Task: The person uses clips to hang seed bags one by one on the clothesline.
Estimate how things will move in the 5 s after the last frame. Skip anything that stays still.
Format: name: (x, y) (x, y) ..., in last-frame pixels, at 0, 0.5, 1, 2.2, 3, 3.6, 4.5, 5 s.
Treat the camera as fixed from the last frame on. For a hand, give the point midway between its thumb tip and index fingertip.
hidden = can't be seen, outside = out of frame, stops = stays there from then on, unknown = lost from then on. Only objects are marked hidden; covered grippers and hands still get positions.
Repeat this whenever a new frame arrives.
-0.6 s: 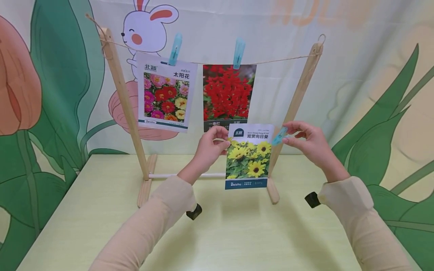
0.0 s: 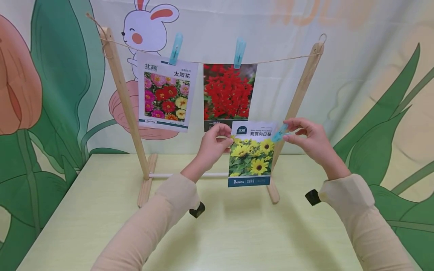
yellow sunflower seed packet: (251, 154) (253, 152) (256, 150) (261, 145) (262, 141) (263, 136) (263, 130) (264, 128)
light blue clothespin: (280, 133) (281, 130) (283, 126) (287, 119) (288, 115) (287, 109) (287, 104) (287, 101)
left hand: (226, 136) (227, 134) (231, 133) (234, 128) (235, 125) (236, 122) (236, 116) (236, 114)
right hand: (271, 130) (273, 127) (275, 124) (277, 117) (279, 112) (278, 108) (278, 104) (278, 100)

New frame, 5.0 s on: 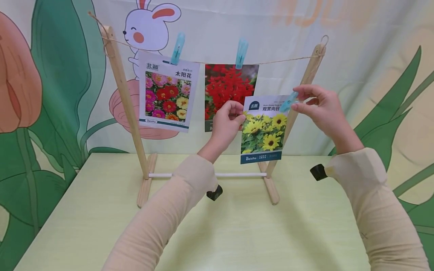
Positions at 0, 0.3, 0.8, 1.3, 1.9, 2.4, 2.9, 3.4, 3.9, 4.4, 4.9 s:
yellow sunflower seed packet: (264, 129) (265, 127) (266, 125) (267, 124) (268, 121) (270, 118) (272, 117) (274, 115) (274, 110) (276, 108) (278, 105)
light blue clothespin: (288, 102) (288, 101) (289, 98) (292, 94) (294, 89) (295, 87) (294, 84) (294, 82) (293, 79) (295, 74) (295, 71)
left hand: (237, 115) (237, 113) (238, 111) (239, 110) (241, 106) (243, 104) (244, 102) (245, 100) (246, 96) (248, 94) (249, 92)
right hand: (279, 101) (278, 100) (279, 98) (281, 95) (283, 90) (285, 87) (284, 85) (285, 84) (283, 81) (285, 77) (285, 74)

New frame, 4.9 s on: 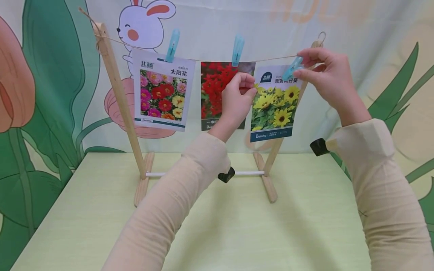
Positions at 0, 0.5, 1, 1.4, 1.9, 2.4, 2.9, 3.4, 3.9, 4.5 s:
light blue clothespin: (292, 68) (293, 65) (294, 61) (295, 56) (297, 51) (297, 48) (295, 48) (292, 49) (290, 51) (294, 52)
right hand: (283, 71) (283, 68) (285, 64) (286, 60) (288, 55) (287, 51) (285, 50) (282, 52) (281, 53) (283, 56)

